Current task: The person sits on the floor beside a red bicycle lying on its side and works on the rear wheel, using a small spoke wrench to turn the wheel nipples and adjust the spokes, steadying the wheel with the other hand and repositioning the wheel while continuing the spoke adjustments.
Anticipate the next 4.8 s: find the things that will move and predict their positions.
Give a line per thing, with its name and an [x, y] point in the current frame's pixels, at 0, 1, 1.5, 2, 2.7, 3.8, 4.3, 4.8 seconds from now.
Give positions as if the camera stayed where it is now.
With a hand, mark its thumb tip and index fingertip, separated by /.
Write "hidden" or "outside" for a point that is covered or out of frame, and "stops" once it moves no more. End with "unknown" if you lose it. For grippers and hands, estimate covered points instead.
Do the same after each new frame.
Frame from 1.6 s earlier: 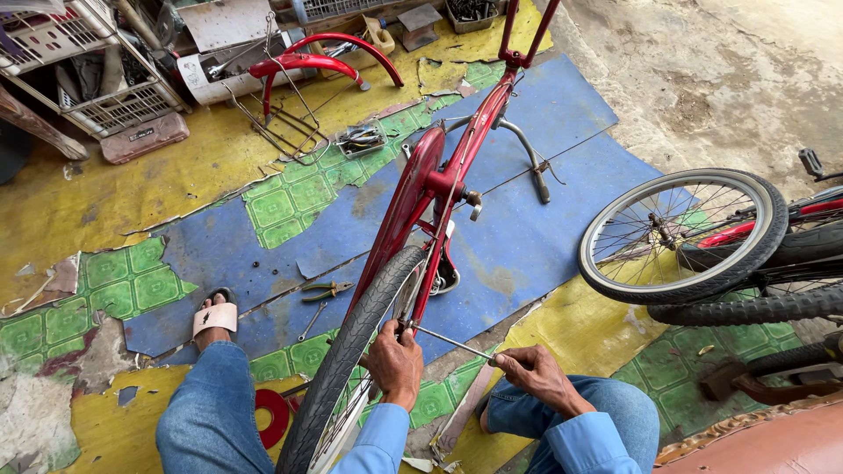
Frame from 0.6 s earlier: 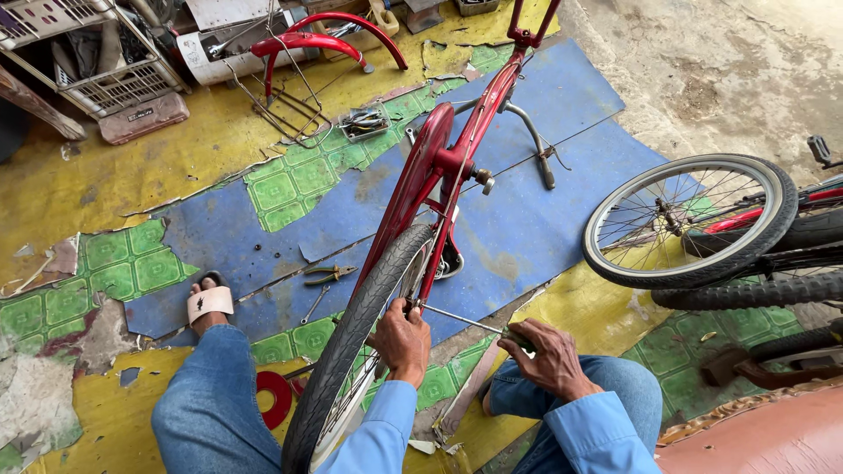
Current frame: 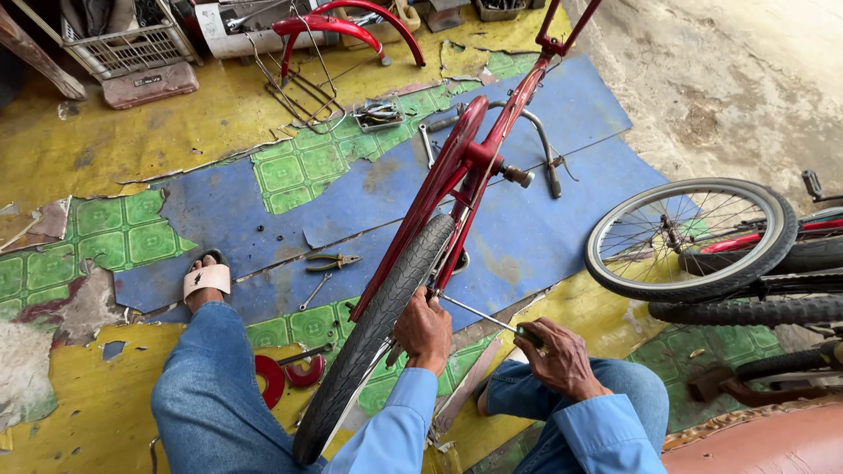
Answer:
green-handled screwdriver: [495, 321] [454, 301] [486, 299] [469, 300] [459, 328] [413, 325] [427, 325] [427, 339]
left hand: [441, 295]/[432, 290] [393, 277]/[390, 273] [424, 273]/[419, 273] [418, 275]/[413, 273] [408, 298]/[403, 296] [367, 298]/[362, 289] [377, 326]/[381, 312] [421, 337]/[402, 328]
right hand: [510, 335]/[513, 320] [461, 313]/[471, 302] [493, 314]/[507, 305] [473, 310]/[486, 301] [461, 336]/[468, 323] [419, 337]/[421, 328] [431, 330]/[433, 321] [428, 343]/[433, 336]

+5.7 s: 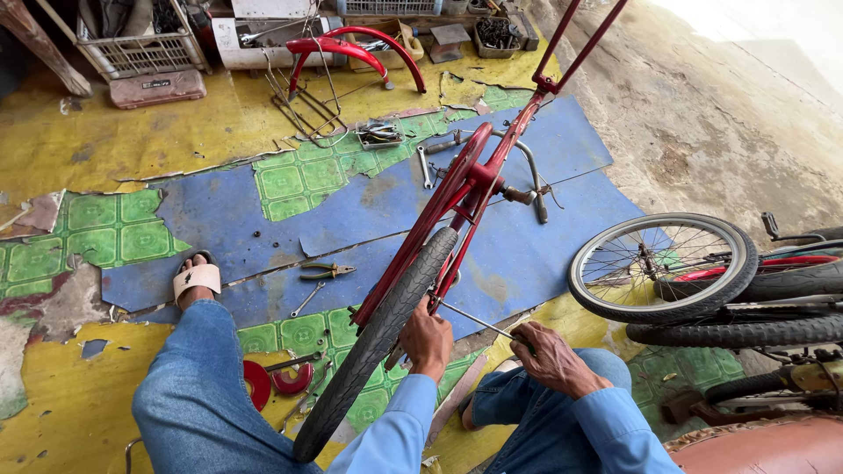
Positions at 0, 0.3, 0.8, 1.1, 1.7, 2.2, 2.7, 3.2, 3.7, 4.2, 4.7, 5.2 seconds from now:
left hand: [438, 309]/[421, 286] [440, 303]/[426, 283] [438, 295]/[429, 284] [439, 292]/[428, 283] [439, 293]/[430, 284] [438, 294]/[431, 288] [438, 293]/[430, 287] [437, 291]/[430, 285] [432, 293]/[431, 306] [430, 298]/[426, 307] [437, 307]/[429, 310] [433, 305]/[433, 315]
right hand: [497, 333]/[497, 325] [500, 330]/[500, 321] [498, 329]/[512, 313] [496, 330]/[506, 322] [496, 340]/[506, 327] [499, 340]/[507, 329] [500, 346]/[511, 328] [497, 345]/[510, 331] [493, 332]/[498, 328] [484, 327]/[489, 328] [474, 327]/[479, 331] [471, 334]/[480, 335]

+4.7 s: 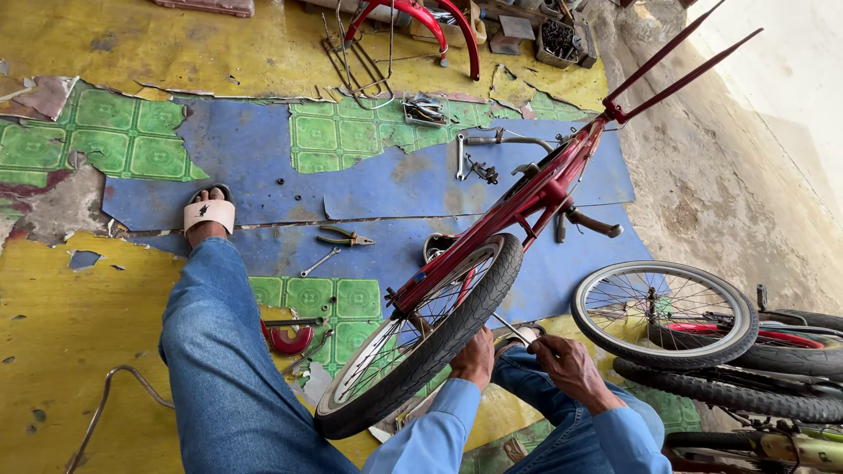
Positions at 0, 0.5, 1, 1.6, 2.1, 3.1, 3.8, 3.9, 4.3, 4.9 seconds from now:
green-handled screwdriver: [524, 341] [526, 343] [533, 343] [533, 339] [532, 338] [528, 334] [517, 313] [520, 311] [509, 305] [513, 305]
left hand: [486, 304]/[473, 304] [485, 301]/[479, 310] [494, 305]/[478, 315] [494, 304]/[477, 305] [492, 306]/[476, 311] [497, 296]/[480, 278] [492, 300]/[479, 287] [487, 303]/[477, 297] stops
right hand: [523, 333]/[522, 337] [519, 340]/[524, 341] [528, 339]/[529, 340] [531, 338]/[537, 338] [529, 334]/[532, 335] [515, 334]/[530, 331] [500, 291]/[489, 305] [497, 291]/[488, 303] [493, 301]/[490, 306] [503, 306]/[497, 302]

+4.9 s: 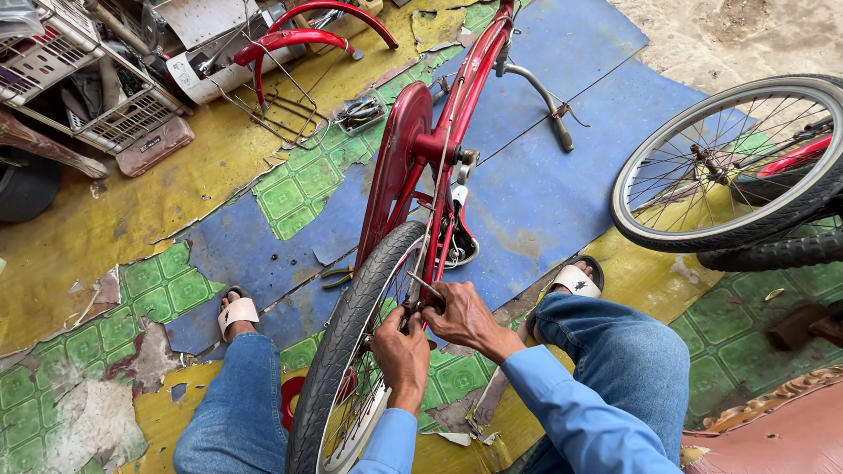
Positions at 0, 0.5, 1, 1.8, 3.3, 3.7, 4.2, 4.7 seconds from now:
green-handled screwdriver: [443, 298] [452, 309] [457, 300] [456, 296] [452, 294] [451, 301] [450, 298] [461, 274]
left hand: [416, 310]/[411, 305] [417, 309]/[411, 304] [418, 307]/[417, 308] [411, 318]/[420, 308] [419, 306]/[405, 288] [419, 304]/[409, 287] [414, 309]/[404, 287] [406, 298]/[394, 286]
right hand: [426, 307]/[428, 301] [414, 295]/[412, 297] [418, 287]/[420, 289] [414, 289]/[411, 287] [423, 290]/[420, 285] [418, 291]/[414, 280] [421, 273]/[421, 267] [433, 258]/[438, 252]

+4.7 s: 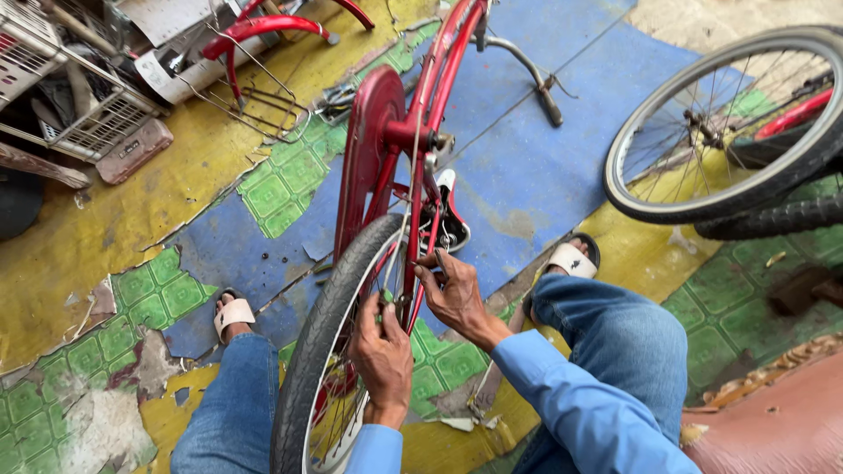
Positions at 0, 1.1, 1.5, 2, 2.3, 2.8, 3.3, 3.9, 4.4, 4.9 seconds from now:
green-handled screwdriver: [441, 274] [451, 299] [449, 298] [445, 291] [445, 291] [447, 293] [443, 304] [445, 303] [439, 305] [437, 305]
left hand: [386, 303]/[374, 290] [402, 308]/[401, 299] [404, 311]/[401, 301] [413, 312]/[402, 300] [410, 310]/[401, 298] [411, 311]/[406, 300] [411, 311]/[404, 300] [415, 313]/[405, 299] [411, 310]/[403, 298] [408, 309]/[401, 296]
right hand: [410, 259]/[416, 252] [406, 301]/[410, 304] [409, 300]/[410, 301] [417, 300]/[417, 297] [417, 299]/[417, 298] [420, 299]/[424, 300] [430, 319]/[441, 322] [422, 314]/[432, 325] [417, 306]/[428, 322] [416, 306]/[421, 316]

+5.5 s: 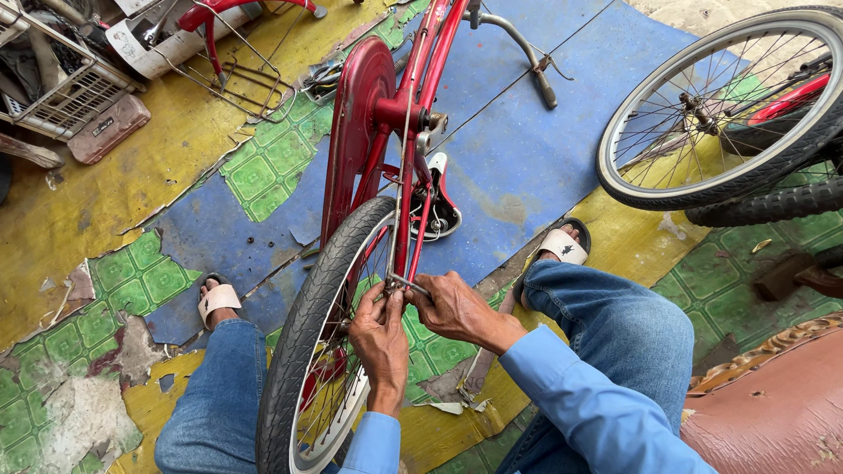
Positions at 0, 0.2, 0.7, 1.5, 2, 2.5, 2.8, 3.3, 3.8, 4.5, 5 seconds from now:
green-handled screwdriver: [427, 292] [427, 292] [429, 291] [424, 292] [424, 293] [421, 293] [422, 288] [423, 279] [424, 277] [446, 199] [410, 177]
left hand: [397, 293]/[392, 280] [398, 292]/[392, 280] [396, 289]/[388, 278] [397, 290]/[388, 278] [398, 289]/[388, 277] [395, 288]/[385, 274] [396, 285]/[387, 271] [396, 279]/[391, 267] [403, 275]/[395, 262] [417, 298]/[383, 270] [332, 280]/[261, 229]
right hand: [407, 291]/[416, 295] [405, 294]/[415, 297] [406, 298]/[416, 293] [406, 296]/[417, 292] [410, 295]/[409, 288] [412, 295]/[414, 290] [411, 292]/[403, 282] [411, 283]/[423, 281] [414, 279]/[427, 284] [443, 200]/[442, 215] [409, 183]/[407, 163]

